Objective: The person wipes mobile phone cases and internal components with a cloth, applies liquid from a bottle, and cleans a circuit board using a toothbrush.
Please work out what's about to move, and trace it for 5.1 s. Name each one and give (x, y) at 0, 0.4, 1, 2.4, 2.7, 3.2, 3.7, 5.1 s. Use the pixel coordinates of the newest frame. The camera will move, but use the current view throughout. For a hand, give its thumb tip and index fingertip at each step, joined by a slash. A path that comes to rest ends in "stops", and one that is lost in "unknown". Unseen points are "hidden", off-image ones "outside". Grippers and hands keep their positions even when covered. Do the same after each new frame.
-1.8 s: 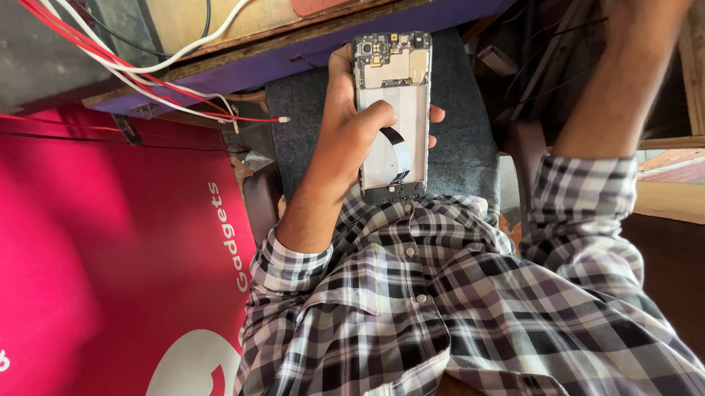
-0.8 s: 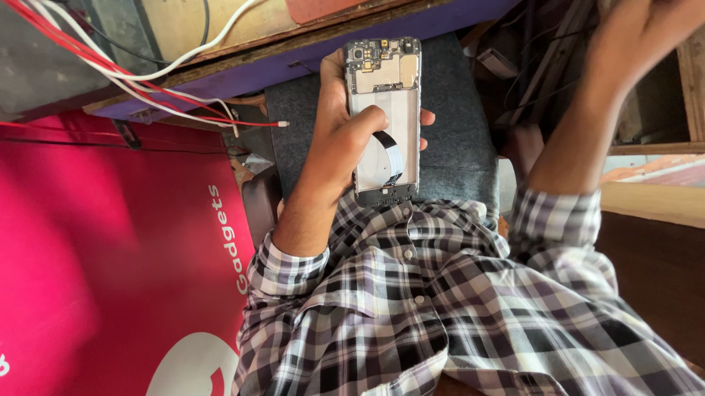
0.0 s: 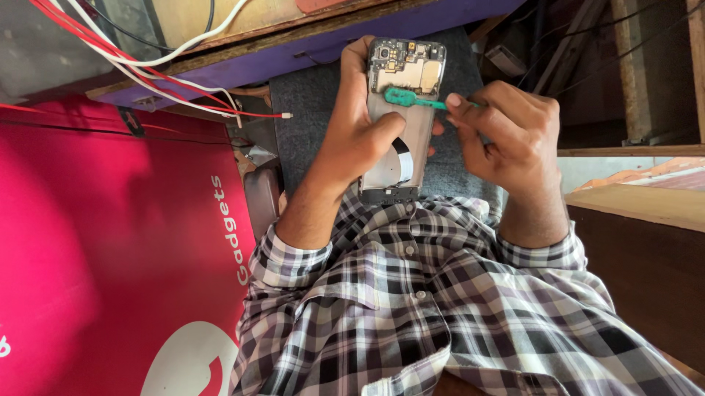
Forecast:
opened smartphone with exposed circuit board: (400, 121) (399, 123) (411, 130) (418, 134) (413, 130) (405, 126) (415, 135) (400, 119)
green toothbrush: (438, 105) (451, 104) (440, 115) (451, 121) (448, 118) (464, 116) (466, 108) (484, 110)
left hand: (390, 114)/(379, 37) (394, 121)/(383, 39) (403, 123)/(396, 44) (408, 130)/(403, 47) (405, 123)/(394, 47) (405, 127)/(396, 45) (426, 109)/(422, 65) (406, 118)/(389, 36)
right hand: (459, 110)/(463, 105) (471, 109)/(473, 109) (462, 116)/(466, 116) (470, 120)/(473, 118) (470, 119)/(473, 117) (473, 120)/(479, 121) (482, 111)/(486, 109) (495, 115)/(500, 112)

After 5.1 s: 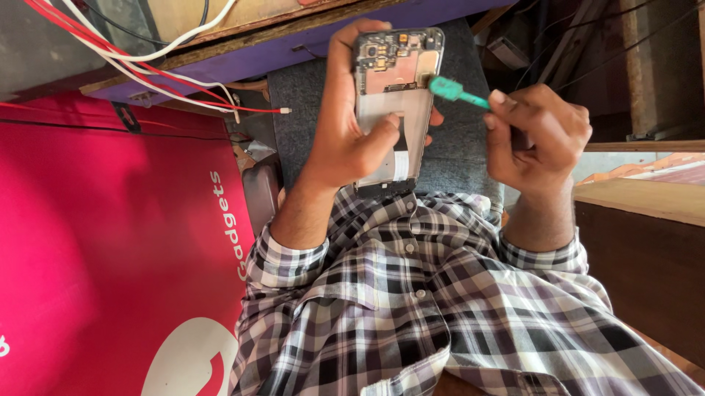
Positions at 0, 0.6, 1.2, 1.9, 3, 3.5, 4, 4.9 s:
opened smartphone with exposed circuit board: (393, 114) (402, 116) (420, 102) (414, 95) (401, 78) (401, 72) (374, 68) (392, 60)
green toothbrush: (480, 102) (440, 113) (479, 116) (486, 88) hidden hidden hidden hidden
left hand: (399, 113)/(379, 28) (396, 102)/(367, 39) (439, 122)/(434, 73) (419, 79)/(419, 57) (402, 71)/(403, 48) (408, 79)/(414, 55) (383, 81)/(389, 59) (384, 91)/(400, 66)
right hand: (492, 107)/(497, 104) (406, 129)/(433, 78) (444, 107)/(447, 100) (452, 106)/(469, 79) outside unknown

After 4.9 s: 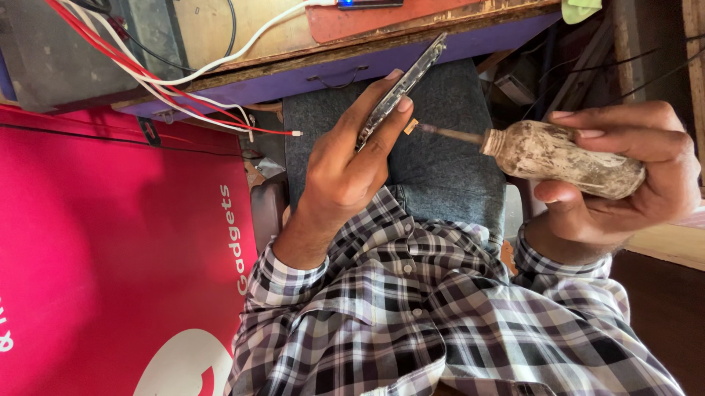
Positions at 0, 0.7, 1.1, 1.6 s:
opened smartphone with exposed circuit board: (401, 91) (404, 94) (407, 95) (420, 99)
left hand: (392, 117)/(408, 97) (399, 120)/(410, 103) (404, 121)/(410, 104) (411, 121)/(400, 113)
right hand: (540, 196)/(598, 139) (537, 196)/(597, 144) (540, 201)/(600, 146) (532, 207)/(599, 154)

